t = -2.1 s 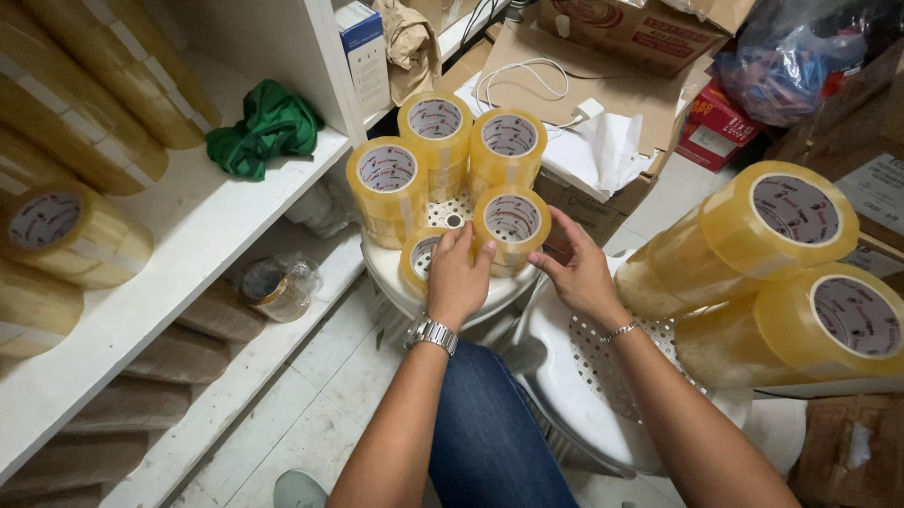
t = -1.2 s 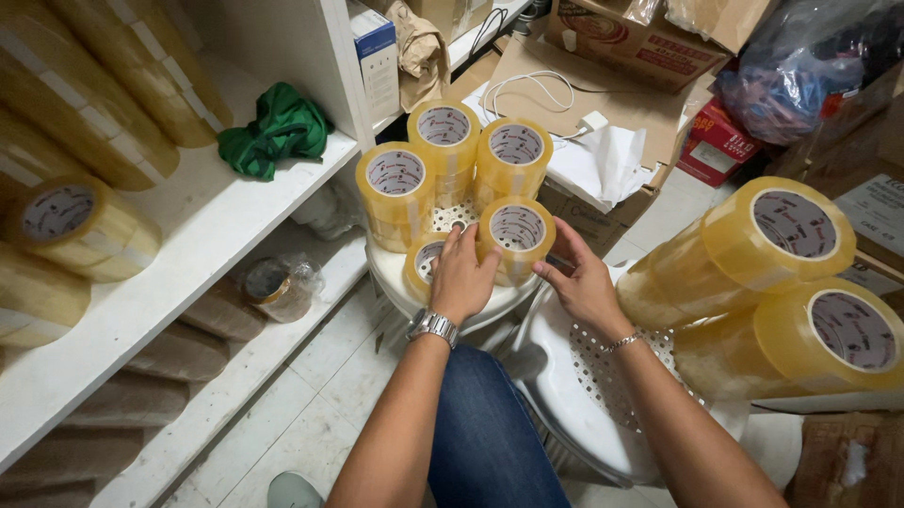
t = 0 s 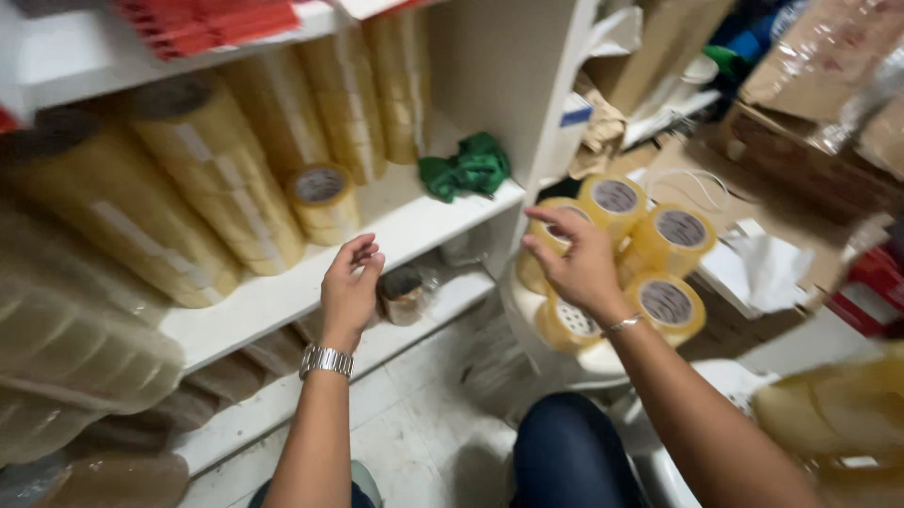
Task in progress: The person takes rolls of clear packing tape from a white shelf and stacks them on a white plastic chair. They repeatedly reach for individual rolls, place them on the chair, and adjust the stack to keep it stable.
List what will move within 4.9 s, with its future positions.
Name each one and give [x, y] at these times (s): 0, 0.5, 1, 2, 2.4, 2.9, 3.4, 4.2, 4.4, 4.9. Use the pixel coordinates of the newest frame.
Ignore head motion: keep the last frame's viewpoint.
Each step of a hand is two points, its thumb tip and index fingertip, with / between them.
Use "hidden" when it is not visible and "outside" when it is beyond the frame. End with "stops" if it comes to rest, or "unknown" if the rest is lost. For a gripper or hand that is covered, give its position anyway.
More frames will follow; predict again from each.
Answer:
clear packing tape roll: [322, 193] [322, 193] [324, 194] [361, 225] [424, 253] [551, 290] [594, 303] stops
left hand: [380, 257]/[373, 237] [336, 255]/[326, 235] [319, 257]/[312, 242] [339, 240]/[328, 240] [402, 263]/[389, 259] [528, 299]/[506, 286] [573, 300]/[553, 288] [567, 298]/[552, 289] [567, 298]/[550, 290] [566, 302]/[550, 296]
right hand: [521, 239]/[526, 211] [392, 237]/[387, 194] [342, 213]/[336, 195] [383, 248]/[370, 230] [456, 277]/[455, 223] [578, 322]/[593, 287] [616, 333]/[638, 306] [613, 335]/[634, 316] stops

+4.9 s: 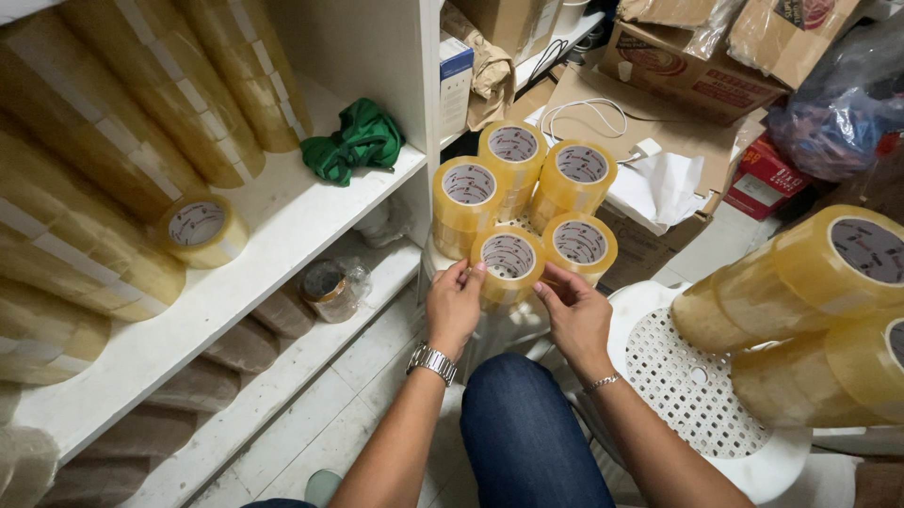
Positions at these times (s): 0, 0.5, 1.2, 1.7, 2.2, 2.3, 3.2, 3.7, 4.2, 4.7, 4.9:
clear packing tape roll: [202, 230] [202, 230] [202, 230] [202, 230] [204, 229] [205, 229] [272, 222] [404, 228] [546, 223] [591, 227] [593, 228]
left hand: [482, 265]/[467, 261] [485, 268]/[463, 262] [398, 268]/[385, 259] [304, 270]/[287, 257] [242, 272]/[223, 259] [241, 274]/[223, 261] [260, 276]/[221, 253] [404, 266]/[353, 233] [526, 258]/[496, 212] [576, 259]/[551, 211] [576, 259]/[553, 210]
right hand: [533, 285]/[548, 261] [528, 301]/[540, 281] [496, 287]/[500, 274] [291, 242]/[302, 202] [236, 252]/[214, 226] [234, 251]/[242, 242] [302, 239]/[293, 224] [428, 260]/[415, 232] [578, 250]/[592, 215] [613, 255]/[634, 221] [612, 258]/[635, 227]

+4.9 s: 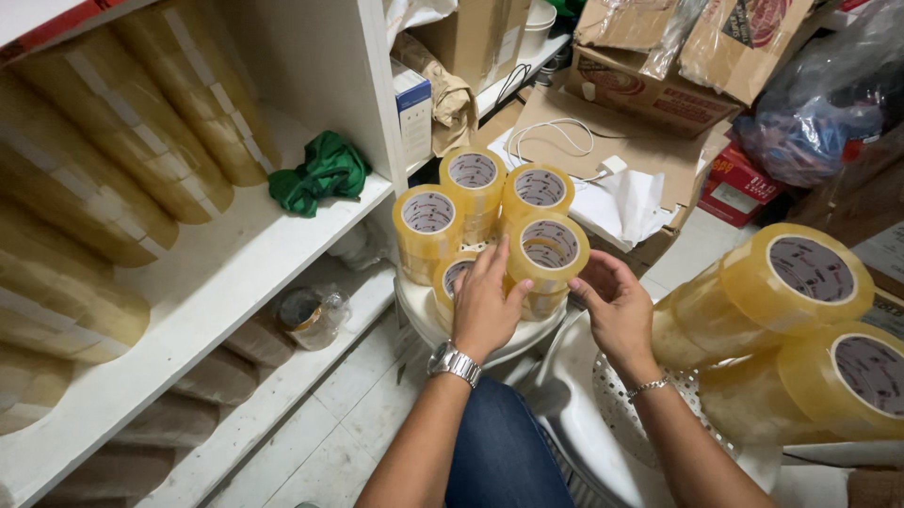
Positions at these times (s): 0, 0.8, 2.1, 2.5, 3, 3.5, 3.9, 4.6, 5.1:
clear packing tape roll: outside outside outside outside outside outside outside [314, 222] [443, 241]
left hand: [529, 283]/[506, 235] [528, 284]/[503, 241] [325, 281]/[284, 238] [79, 314]/outside outside outside outside [315, 253]/[272, 214] [433, 273]/[399, 230]
right hand: [567, 281]/[588, 249] [563, 282]/[584, 251] [383, 255]/[387, 214] [144, 285]/[148, 219] outside outside outside [363, 251]/[353, 168] [482, 270]/[490, 208]

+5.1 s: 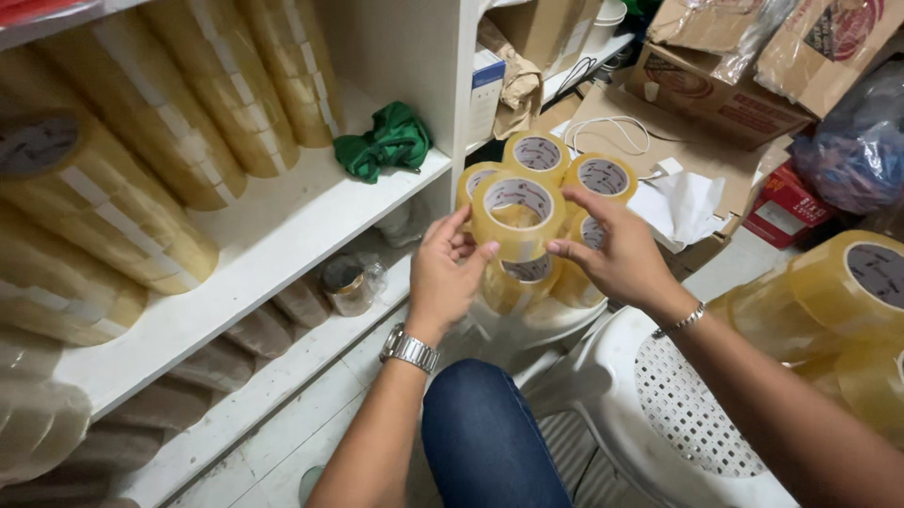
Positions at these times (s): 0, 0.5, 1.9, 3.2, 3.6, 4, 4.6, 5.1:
clear packing tape roll: [517, 214] [536, 242] stops
clear packing tape roll: [54, 161] [54, 161] [54, 161] [54, 161] [46, 166] [53, 147] [310, 149] [501, 118]
left hand: [495, 247]/[466, 203] [512, 269]/[492, 230] [513, 294]/[487, 234] [173, 257]/[127, 248] [185, 259]/[138, 243] [186, 258]/[138, 240] [302, 200]/[256, 165] [483, 166]/[450, 120]
right hand: [547, 248]/[561, 189] [558, 272]/[576, 226] [551, 283]/[551, 252] [115, 162]/[59, 129] [91, 173]/[64, 147] [100, 165]/[77, 131] [344, 178]/[332, 147] [535, 149]/[542, 80]

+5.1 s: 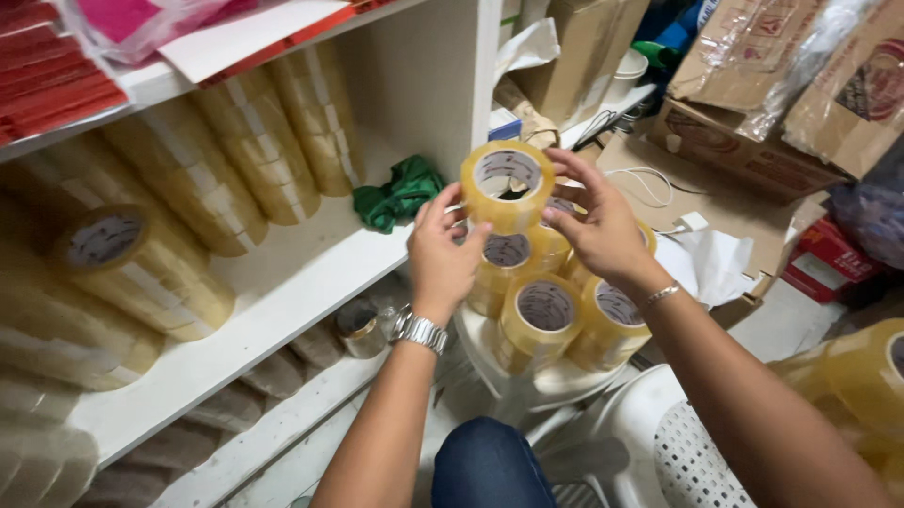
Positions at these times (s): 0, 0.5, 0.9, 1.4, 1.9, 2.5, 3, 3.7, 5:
clear packing tape roll: [507, 185] [563, 184] [561, 193] stops
left hand: [490, 228]/[457, 182] [542, 215]/[523, 173] [537, 221]/[523, 182] [536, 223]/[519, 188] [535, 223]/[519, 188] [528, 225]/[511, 189] [461, 241]/[444, 200] [223, 326]/[182, 296] [174, 321]/[120, 307]
right hand: [542, 215]/[549, 149] [584, 214]/[601, 175] [581, 220]/[603, 181] [579, 220]/[595, 182] [578, 223]/[598, 181] [596, 223]/[588, 190] [587, 205]/[578, 180] [265, 273]/[254, 223] [155, 267]/[138, 242]

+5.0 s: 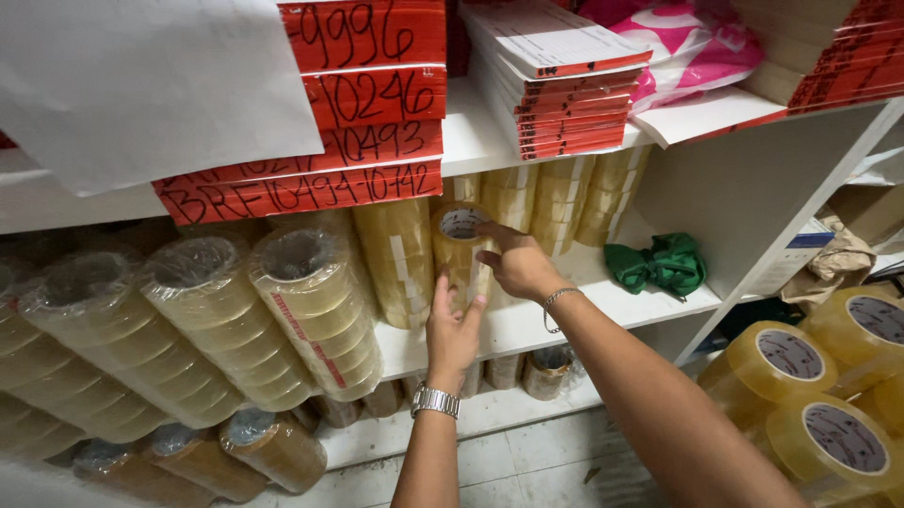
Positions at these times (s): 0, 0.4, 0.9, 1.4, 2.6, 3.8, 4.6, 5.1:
clear packing tape roll: [463, 234] [471, 235] [538, 261] [665, 284] [817, 340] stops
left hand: [482, 297]/[443, 273] [482, 296]/[443, 269] [516, 278]/[496, 268] [636, 295]/[609, 289] [798, 346]/[760, 312] [803, 394]/[753, 313] [759, 382]/[722, 303] [587, 344]/[554, 290]
right hand: [479, 253]/[474, 232] [486, 257]/[485, 235] [553, 288]/[553, 260] [690, 323]/[703, 261] [845, 378]/[864, 350] [860, 370]/[861, 336] [826, 324]/[808, 285] [629, 308]/[619, 274]

